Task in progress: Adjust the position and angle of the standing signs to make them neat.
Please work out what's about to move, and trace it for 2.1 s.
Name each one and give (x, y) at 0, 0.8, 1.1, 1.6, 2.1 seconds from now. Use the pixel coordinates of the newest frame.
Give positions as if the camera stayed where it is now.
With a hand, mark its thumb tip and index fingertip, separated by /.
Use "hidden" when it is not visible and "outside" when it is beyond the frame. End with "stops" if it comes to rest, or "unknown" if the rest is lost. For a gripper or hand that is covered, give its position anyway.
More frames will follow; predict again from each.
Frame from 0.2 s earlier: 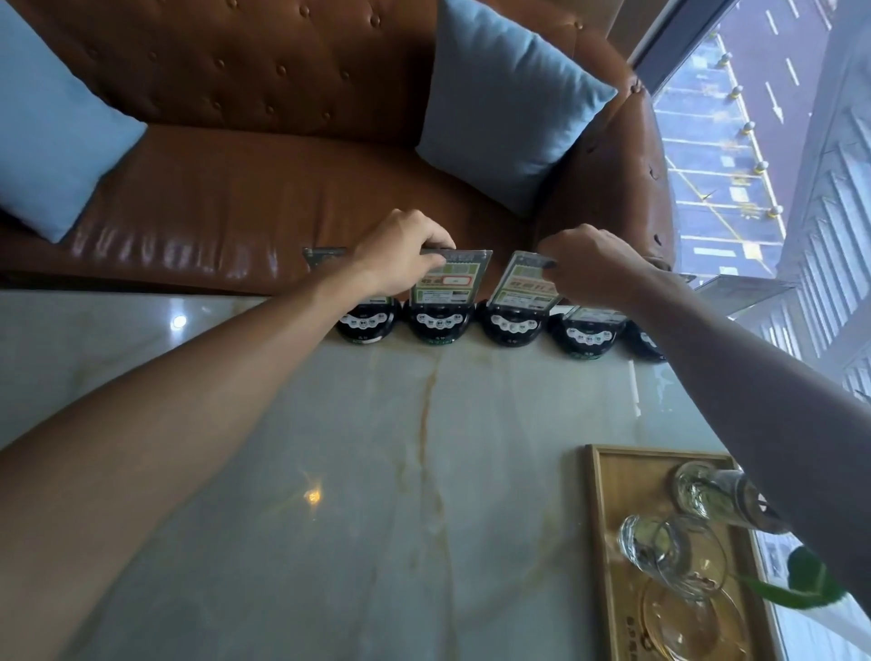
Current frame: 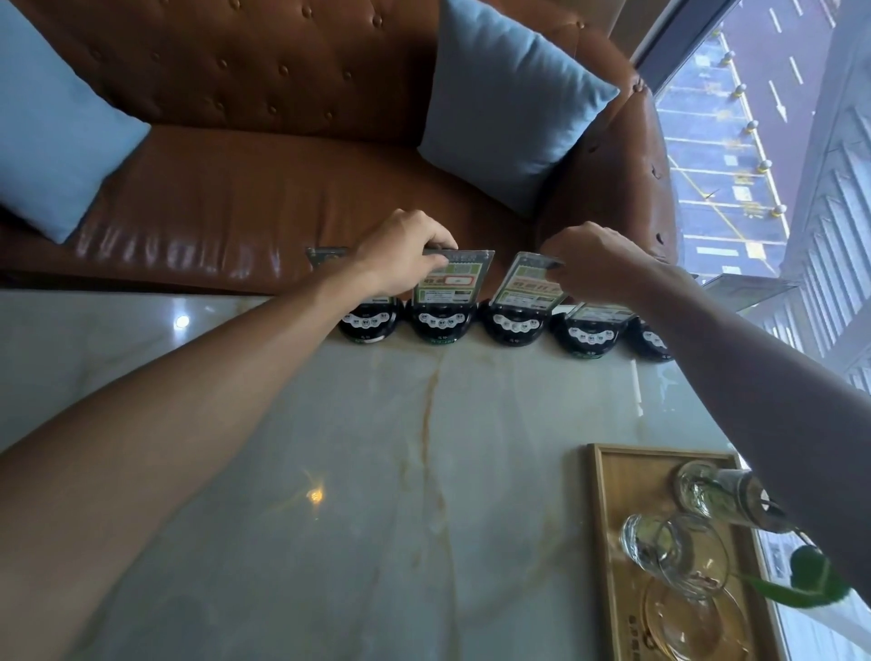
acrylic sign with black base: (521, 301) (539, 300) (540, 300) stops
acrylic sign with black base: (596, 319) (613, 308) (613, 306) stops
acrylic sign with black base: (653, 338) (653, 338) (653, 338) (673, 317) (669, 318)
left hand: (442, 258)/(457, 254) (548, 263)/(561, 258) (548, 262)/(558, 257) (552, 268)/(558, 254) (571, 275)/(572, 248)
right hand: (564, 267)/(560, 272) (658, 275)/(639, 274) (654, 276)/(645, 279) (736, 281)/(717, 260) (738, 288)/(707, 272)

